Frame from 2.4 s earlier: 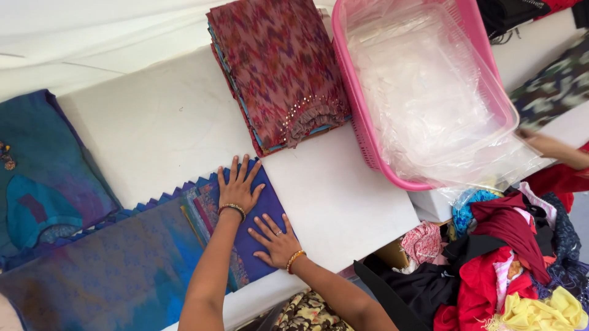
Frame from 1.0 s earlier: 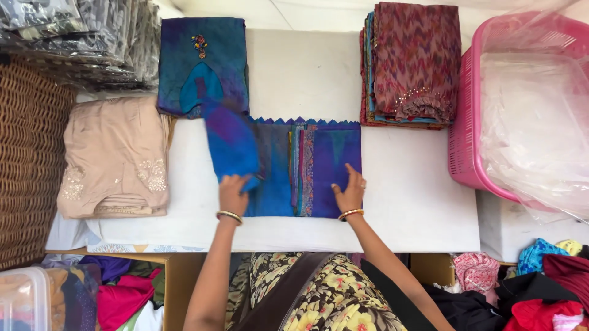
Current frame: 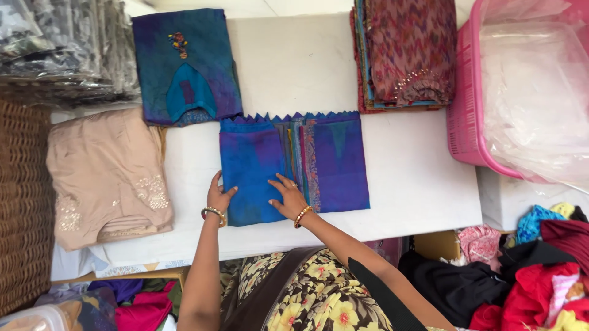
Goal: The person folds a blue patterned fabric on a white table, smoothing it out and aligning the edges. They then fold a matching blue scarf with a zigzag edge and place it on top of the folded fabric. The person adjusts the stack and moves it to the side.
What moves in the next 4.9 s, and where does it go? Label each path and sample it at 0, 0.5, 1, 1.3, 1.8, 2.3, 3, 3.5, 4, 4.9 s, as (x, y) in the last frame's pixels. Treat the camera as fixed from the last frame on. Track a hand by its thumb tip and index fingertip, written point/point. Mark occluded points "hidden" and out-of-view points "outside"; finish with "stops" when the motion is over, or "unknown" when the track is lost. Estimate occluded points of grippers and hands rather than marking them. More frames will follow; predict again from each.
blue-purple scarf with zigzag edge: (294, 167) (325, 159) (325, 161) (327, 161) (327, 162) (328, 156) (326, 151) (323, 147) (326, 143) (329, 154)
left hand: (236, 187)/(221, 172) (348, 179)/(334, 148) (322, 193)/(314, 171) (322, 196)/(316, 175) (360, 124)/(363, 119) (351, 113)/(360, 100) (351, 148)/(361, 132) (351, 142)/(355, 120) (352, 118)/(352, 107) (311, 179)/(293, 160)
right hand: (271, 203)/(269, 181) (362, 160)/(353, 155) (347, 153)/(348, 154) (352, 156)/(360, 156) (352, 182)/(347, 185) (346, 197)/(351, 189) (341, 187)/(345, 170) (339, 184)/(343, 166) (341, 182)/(345, 163) (349, 179)/(364, 160)

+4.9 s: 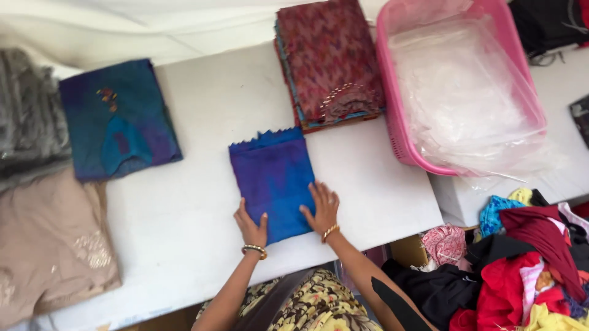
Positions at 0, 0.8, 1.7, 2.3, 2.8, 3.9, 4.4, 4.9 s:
blue-purple scarf with zigzag edge: (274, 186) (275, 186) (274, 206) (272, 205) (278, 204) (280, 210) (280, 209) (288, 185)
left hand: (265, 213)/(242, 197) (267, 221)/(246, 211) (291, 260)/(293, 239) (284, 246)/(283, 224) (262, 257)/(281, 241) (302, 165)/(302, 164) (293, 170)/(308, 158) (231, 153)/(243, 154)
right hand: (301, 206)/(311, 184) (304, 187)/(315, 170) (307, 229)/(318, 204) (304, 218)/(313, 195) (317, 223)/(328, 208) (320, 229)/(324, 227) (315, 238)/(319, 238) (322, 227)/(322, 209)

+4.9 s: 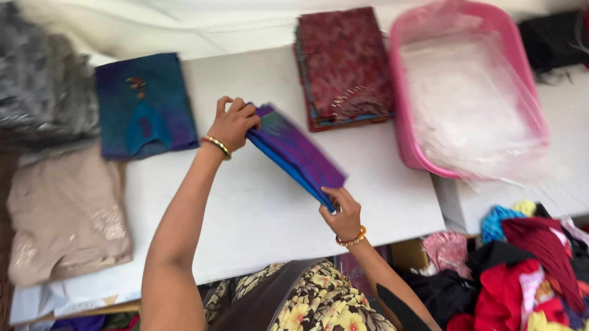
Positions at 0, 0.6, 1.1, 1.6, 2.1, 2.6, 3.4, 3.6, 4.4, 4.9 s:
blue-purple scarf with zigzag edge: (294, 154) (261, 166) (268, 164) (290, 168) (327, 184) (323, 177) stops
teal-blue tunic with beaded neckline: (145, 106) (145, 106) (145, 106) (145, 106) (145, 103) (137, 94) (196, 181) (198, 190) (202, 193) (191, 190)
left hand: (242, 129)/(253, 131) (220, 178)/(204, 174) (232, 174)/(216, 170) (217, 161)/(218, 165) (134, 160)/(143, 160) (136, 147)/(144, 149) (192, 239)/(193, 242) (186, 249)/(177, 249) (182, 242)/(165, 236) (157, 200)/(159, 186)
right hand: (321, 203)/(323, 185) (274, 223)/(270, 212) (272, 219)/(265, 200) (322, 198)/(312, 190) (304, 176)/(297, 157) (195, 125)/(209, 123) (255, 216)/(258, 212) (255, 226)/(263, 214) (250, 228)/(256, 228) (239, 189)/(238, 193)

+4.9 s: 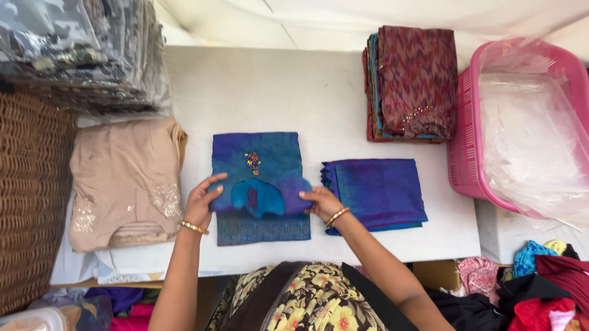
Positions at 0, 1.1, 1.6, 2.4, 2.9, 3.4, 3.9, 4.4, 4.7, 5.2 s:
blue-purple scarf with zigzag edge: (375, 195) (375, 195) (375, 195) (375, 195) (375, 195) (366, 196) (355, 200) (350, 197) (337, 196) (261, 186)
teal-blue tunic with beaded neckline: (260, 187) (256, 141) (254, 142) (250, 141) (249, 132) stops
left hand: (222, 190)/(224, 177) (245, 84)/(242, 75) (264, 107)/(260, 94) (269, 59)/(260, 46) (310, 219)/(311, 207) (340, 212)/(317, 201) (325, 181)/(319, 158) (350, 220)/(322, 207) (311, 206)/(299, 180) (236, 198)/(216, 181)
right hand: (301, 193)/(299, 196) (272, 91)/(282, 77) (284, 107)/(295, 89) (293, 108)/(304, 97) (306, 118)/(314, 100) (409, 210)/(426, 199) (367, 259)/(369, 263) (381, 196)/(385, 183) (363, 195)/(362, 183) (280, 189)/(290, 175)

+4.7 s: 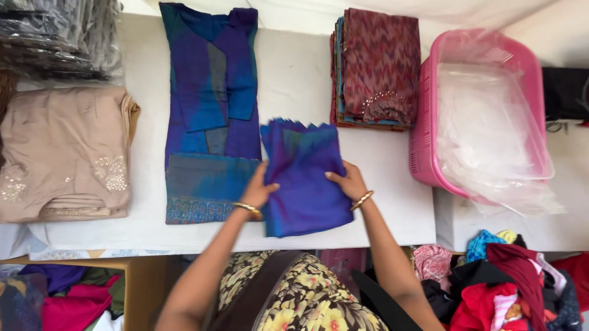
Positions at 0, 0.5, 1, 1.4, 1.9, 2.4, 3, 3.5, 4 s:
blue-purple scarf with zigzag edge: (305, 178) (230, 167) (227, 170) (226, 167) (229, 178) (242, 199) stops
teal-blue tunic with beaded neckline: (213, 115) (213, 115) (213, 115) (213, 115) (213, 115) (230, 103) (225, 110) (229, 109) (227, 152)
left hand: (277, 186)/(266, 160) (200, 177)/(179, 158) (189, 177)/(173, 153) (191, 169)/(180, 143) (193, 133)/(189, 116) (178, 33)/(178, 31) (183, 29)/(180, 20) (182, 104)/(182, 101) (186, 165)/(178, 154)
right hand: (327, 175)/(327, 164) (246, 169)/(258, 156) (245, 167)/(261, 153) (238, 160)/(252, 141) (221, 145)/(228, 127) (253, 45)/(270, 30) (246, 42)/(260, 22) (268, 103)/(268, 100) (258, 161)/(264, 150)

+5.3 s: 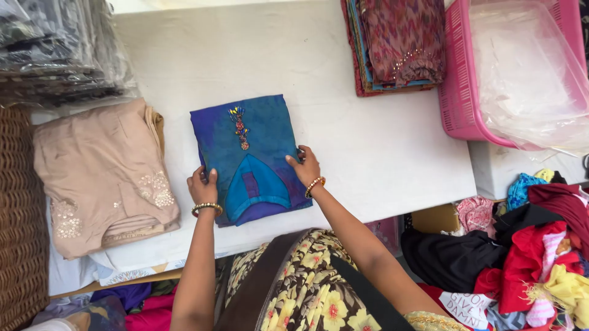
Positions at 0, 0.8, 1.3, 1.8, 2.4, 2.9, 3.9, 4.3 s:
blue-purple scarf with zigzag edge: (262, 212) (261, 210) (262, 210) (261, 195) (256, 201) (260, 207) (211, 115) (215, 126)
teal-blue tunic with beaded neckline: (250, 158) (250, 156) (253, 159) (251, 148) (254, 159) (257, 163) (188, 38) (188, 57)
left hand: (215, 171)/(202, 167) (222, 161)/(215, 156) (223, 162)/(207, 154) (219, 184)/(209, 183) (220, 202)/(217, 200) (224, 207)/(211, 194) (157, 76)/(145, 56) (162, 94)/(138, 72)
right hand: (287, 156)/(299, 146) (279, 153)/(295, 140) (286, 156)/(295, 144) (293, 160)/(302, 156) (300, 184)/(302, 183) (301, 187)/(311, 172) (239, 77)/(234, 61) (234, 79)/(238, 68)

